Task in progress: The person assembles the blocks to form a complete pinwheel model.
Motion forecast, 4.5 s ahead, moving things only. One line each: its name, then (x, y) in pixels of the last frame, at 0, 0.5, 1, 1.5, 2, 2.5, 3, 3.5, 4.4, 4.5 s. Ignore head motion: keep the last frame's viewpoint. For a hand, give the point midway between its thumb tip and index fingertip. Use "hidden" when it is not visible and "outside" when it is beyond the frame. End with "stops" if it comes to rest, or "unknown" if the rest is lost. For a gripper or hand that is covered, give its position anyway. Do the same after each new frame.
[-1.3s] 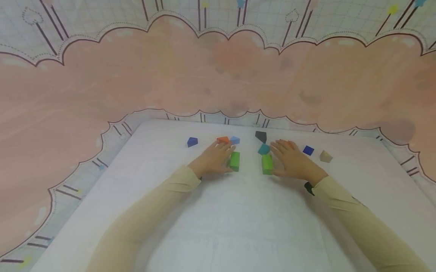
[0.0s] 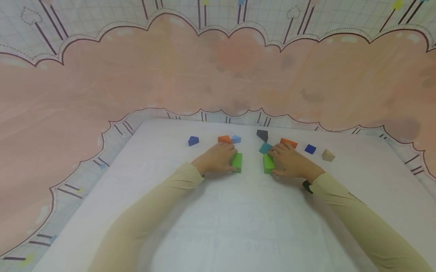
green rectangular block: (237, 162) (243, 171) (249, 179) (252, 178) (252, 178) (254, 179) stops
green rectangular block: (269, 163) (266, 163) (260, 162) (256, 160) (256, 160) (254, 161) stops
left hand: (232, 163) (237, 172) (242, 179) (245, 178) (243, 177) (244, 177) stops
right hand: (265, 162) (263, 162) (255, 162) (251, 161) (254, 161) (252, 161) stops

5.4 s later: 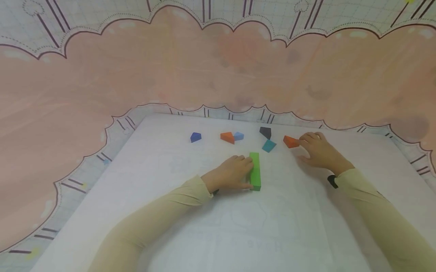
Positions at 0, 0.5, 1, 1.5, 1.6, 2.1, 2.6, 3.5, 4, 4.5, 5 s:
dark blue triangular block: (313, 148) (312, 148) (309, 149) (297, 155) (294, 156) (279, 157) (282, 158) (266, 154) (255, 151) (255, 154) (255, 157)
right hand: (293, 150) (307, 146) (306, 146) (294, 153) (291, 154) (277, 152) (279, 156) (266, 151) (253, 151) (252, 154) (252, 157)

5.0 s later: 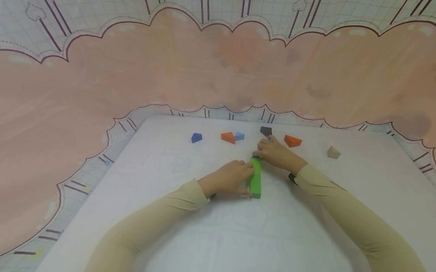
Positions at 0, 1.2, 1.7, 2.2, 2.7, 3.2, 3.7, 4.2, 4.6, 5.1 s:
orange triangular block: (293, 141) (293, 141) (293, 141) (293, 141) (293, 141) (293, 141) (293, 141) (289, 141) (287, 146) (286, 151)
right hand: (253, 157) (253, 156) (251, 155) (250, 157) (250, 156) (277, 142) (289, 142) (288, 143) (285, 146) (282, 152)

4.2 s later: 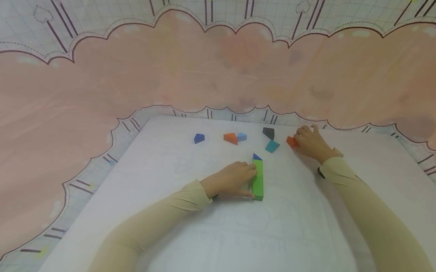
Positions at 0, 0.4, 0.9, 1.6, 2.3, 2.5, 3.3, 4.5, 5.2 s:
orange triangular block: (292, 142) (290, 147) (288, 151) (285, 154) (281, 158) (281, 158) (268, 155) (262, 156) (263, 157)
right hand: (291, 144) (288, 147) (285, 152) (283, 156) (277, 158) (278, 156) (266, 156) (259, 160) (261, 155)

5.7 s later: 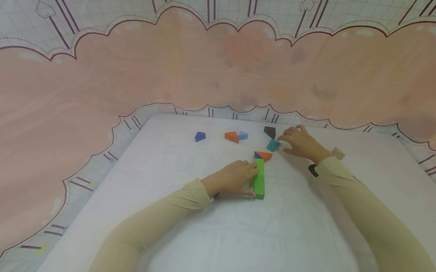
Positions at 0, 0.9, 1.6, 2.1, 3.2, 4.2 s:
beige triangular block: (338, 153) hidden (338, 154) (330, 154) (310, 155) (283, 158)
right hand: (276, 146) (313, 149) (334, 153) (327, 153) (307, 155) (280, 159)

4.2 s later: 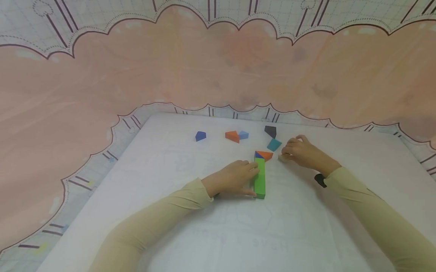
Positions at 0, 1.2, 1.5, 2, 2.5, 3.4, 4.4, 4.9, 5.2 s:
beige triangular block: (283, 158) (261, 148) stops
teal triangular block: (274, 144) (274, 144) (274, 144) (274, 144) (271, 142) (275, 146) (264, 143) (258, 144) (257, 145)
right hand: (281, 158) (257, 148) (256, 149) (256, 151) (265, 142) (274, 147) (263, 142) (255, 144) (254, 145)

